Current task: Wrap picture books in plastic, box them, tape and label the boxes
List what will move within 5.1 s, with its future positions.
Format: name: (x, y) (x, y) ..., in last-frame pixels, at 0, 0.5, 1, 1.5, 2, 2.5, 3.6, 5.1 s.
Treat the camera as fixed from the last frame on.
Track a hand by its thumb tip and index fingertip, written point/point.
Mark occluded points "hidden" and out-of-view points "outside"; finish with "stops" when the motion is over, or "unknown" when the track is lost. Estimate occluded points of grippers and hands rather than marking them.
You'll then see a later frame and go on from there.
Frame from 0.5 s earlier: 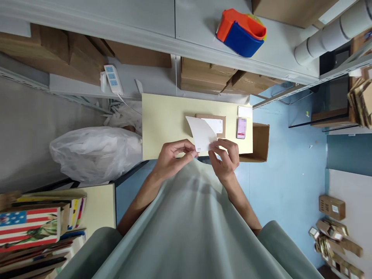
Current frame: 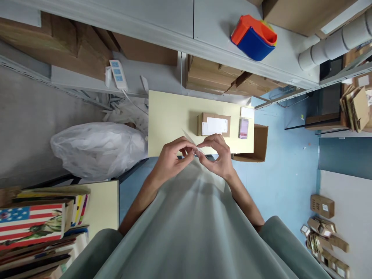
white adhesive label: (191, 141) (180, 135) (210, 123) (185, 128) (191, 128) (200, 132) (232, 126) (220, 126)
white label backing paper: hidden hidden hidden (170, 135) (143, 117) hidden hidden hidden
left hand: (196, 151)/(198, 153) (181, 146)/(183, 148) (135, 126)/(136, 127) (175, 126)/(177, 123) (142, 115)/(141, 117) (160, 114)/(150, 103) (230, 124)/(219, 127) (212, 123)/(207, 126)
right hand: (197, 150)/(196, 148) (198, 142)/(198, 146) (220, 126)/(221, 130) (198, 125)/(199, 132) (205, 127)/(206, 133) (212, 129)/(212, 135) (244, 128)/(239, 130) (229, 125)/(228, 130)

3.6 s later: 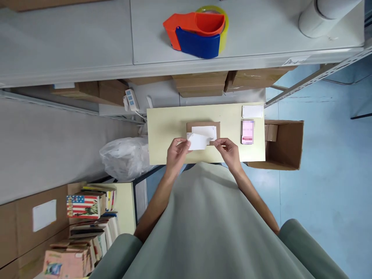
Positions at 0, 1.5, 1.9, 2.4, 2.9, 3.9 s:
white adhesive label: (198, 141) (204, 136) (204, 135) (204, 135) (205, 135) (200, 137)
left hand: (191, 141)/(187, 142) (195, 134)/(193, 137) (193, 133)/(194, 135) (193, 133)/(194, 135) (194, 133)/(194, 135) (195, 138)/(189, 138)
right hand: (215, 142)/(215, 144) (214, 134)/(217, 140) (214, 132)/(215, 136) (215, 133)/(216, 136) (212, 129)/(211, 132) (193, 132)/(198, 135)

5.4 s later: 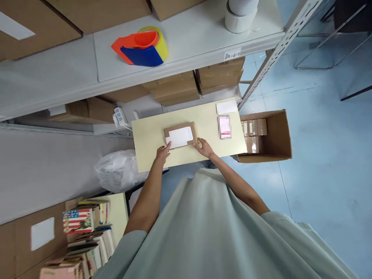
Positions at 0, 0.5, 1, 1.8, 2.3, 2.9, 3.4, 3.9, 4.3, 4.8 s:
small taped cardboard box: (181, 136) (204, 155) (228, 175) (280, 148) (268, 145) (261, 142) (261, 142) (261, 142) (261, 142) hidden

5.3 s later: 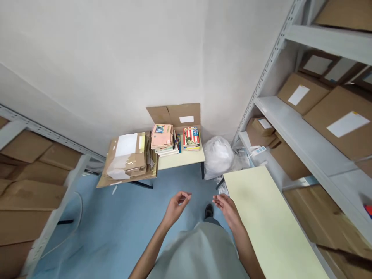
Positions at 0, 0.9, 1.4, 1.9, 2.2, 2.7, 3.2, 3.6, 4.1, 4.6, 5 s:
small pink picture book: (161, 141) (161, 141) (161, 141) (158, 142) (170, 137) (220, 151) (276, 189) (286, 195) (309, 206) (302, 199) (300, 206)
left hand: (191, 196)/(188, 200) (171, 151)/(168, 142) (170, 147)/(169, 136) (166, 148)/(172, 141) (176, 136)/(182, 136) (225, 140)/(228, 150) (281, 175)/(279, 182) (299, 193)/(293, 193) (300, 201)/(290, 201) (295, 200)/(290, 197) (291, 221)/(293, 213)
right hand: (218, 195)/(218, 197) (207, 151)/(208, 157) (184, 140)/(187, 146) (178, 139)/(179, 145) (188, 142)/(187, 149) (225, 158)/(221, 164) (290, 206)/(285, 204) (274, 204)/(276, 197) (321, 219)/(304, 209) (308, 215)/(302, 209) (300, 212)/(285, 204)

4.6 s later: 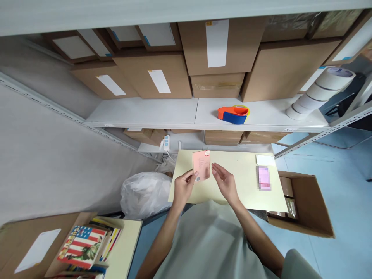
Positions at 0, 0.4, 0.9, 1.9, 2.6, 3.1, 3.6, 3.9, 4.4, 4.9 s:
small pink picture book: (201, 165) (207, 169) (206, 173) (203, 173) (203, 178) (206, 174) (202, 172) (195, 173) (190, 180) (192, 185)
left hand: (200, 172)/(199, 170) (215, 184)/(212, 174) (197, 176)/(196, 171) (193, 176)/(191, 177) (195, 179)/(193, 184) (202, 185)/(206, 181) (194, 178)/(194, 171) (188, 174)/(189, 170) (185, 178)/(184, 175) (182, 187)/(183, 182)
right hand: (212, 170)/(211, 163) (209, 174)/(204, 175) (217, 172)/(212, 170) (215, 173)/(215, 165) (212, 175)/(213, 181) (206, 179)/(208, 175) (206, 176)/(207, 174) (199, 180)/(199, 180) (196, 182)/(195, 184) (193, 182)/(197, 185)

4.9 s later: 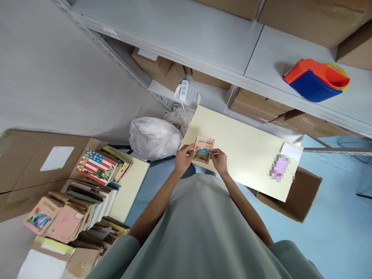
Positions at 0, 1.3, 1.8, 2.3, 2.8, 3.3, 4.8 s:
small pink picture book: (203, 150) (200, 127) stops
translucent plastic wrapping bag: hidden (157, 138) (144, 140) (136, 123) (180, 130) (223, 133) (233, 149)
left hand: (195, 151)/(197, 145) (157, 135)/(158, 133) (139, 136)/(141, 133) (129, 128)/(131, 128) (170, 134)/(168, 133) (211, 127)/(207, 129) (219, 151)/(215, 140)
right hand: (209, 150)/(210, 153) (178, 149)/(183, 152) (167, 142)/(171, 144) (141, 130)/(146, 115) (184, 129)/(188, 132) (234, 142)/(233, 146) (252, 154)/(248, 158)

